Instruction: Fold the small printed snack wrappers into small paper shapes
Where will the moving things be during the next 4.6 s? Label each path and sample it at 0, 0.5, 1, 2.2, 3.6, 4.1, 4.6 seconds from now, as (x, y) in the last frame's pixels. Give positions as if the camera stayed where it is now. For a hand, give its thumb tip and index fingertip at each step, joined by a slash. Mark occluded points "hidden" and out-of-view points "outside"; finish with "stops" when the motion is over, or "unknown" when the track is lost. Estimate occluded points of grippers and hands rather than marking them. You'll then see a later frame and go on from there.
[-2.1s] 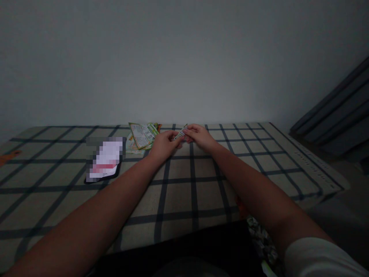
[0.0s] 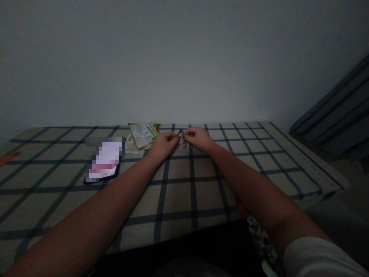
small folded printed wrapper: (182, 138) (182, 139) (181, 140) (183, 128) hidden hidden hidden
green and white printed snack wrapper: (143, 135) (143, 135) (143, 135) (143, 135) (176, 125) (167, 123) (170, 126)
left hand: (181, 137)/(179, 142) (180, 140)/(179, 144) (181, 141)/(180, 143) (177, 139)/(179, 140) (176, 135)/(183, 126) (175, 132)/(177, 119) (164, 125)/(159, 116)
right hand: (183, 137)/(183, 139) (184, 140)/(185, 142) (185, 140)/(186, 143) (182, 135)/(180, 134) (176, 136)/(179, 129) (176, 138)/(178, 128) (180, 132)/(183, 134)

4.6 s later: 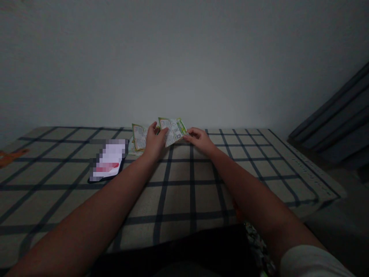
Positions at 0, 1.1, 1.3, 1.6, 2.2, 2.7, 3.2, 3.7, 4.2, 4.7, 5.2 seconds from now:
green and white printed snack wrapper: (172, 130) (175, 132) (175, 132) (178, 136) (179, 135) (183, 137) (186, 143) (185, 141) stops
left hand: (167, 129)/(162, 120) (176, 133)/(173, 130) (174, 134)/(171, 132) (177, 138)/(175, 135) (180, 135)/(177, 134) (185, 141)/(181, 138) (187, 141)/(185, 141) (185, 140)/(184, 140) (183, 136)/(181, 138) stops
right hand: (182, 136)/(184, 137) (193, 126)/(192, 126) (191, 137)/(192, 133) (191, 136)/(190, 135) (192, 127)/(191, 130) (186, 131)/(188, 133) (186, 134)/(186, 133) (187, 130)/(189, 133) (186, 131)/(187, 134) (186, 131)/(189, 136) (188, 128)/(192, 134)

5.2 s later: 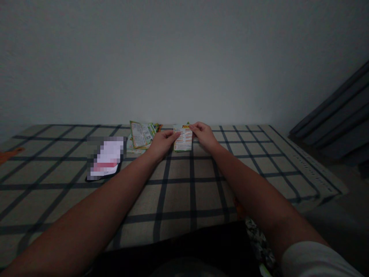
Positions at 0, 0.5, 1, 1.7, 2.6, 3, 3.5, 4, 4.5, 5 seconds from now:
green and white printed snack wrapper: (183, 138) (182, 135) (182, 131) (180, 128) (175, 131) (179, 138) (180, 139) (180, 136) (181, 134) (180, 131)
right hand: (187, 124)/(191, 131) (189, 122)/(190, 129) (186, 128)/(189, 132) (185, 131)/(186, 133) (181, 138)/(186, 138) (184, 130)/(186, 131) (184, 128)/(187, 129) stops

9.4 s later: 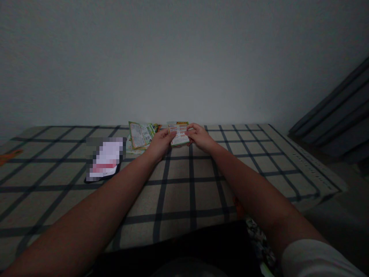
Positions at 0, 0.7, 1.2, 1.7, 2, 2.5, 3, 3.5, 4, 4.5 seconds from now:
left hand: (179, 132)/(180, 131) (175, 131)/(174, 128) (173, 124)/(179, 129) (182, 135)/(180, 134) (184, 137)/(182, 136) (183, 137)/(182, 136) (184, 138)/(182, 137) (182, 137)/(180, 139) (178, 131)/(176, 135) (180, 136)/(173, 141)

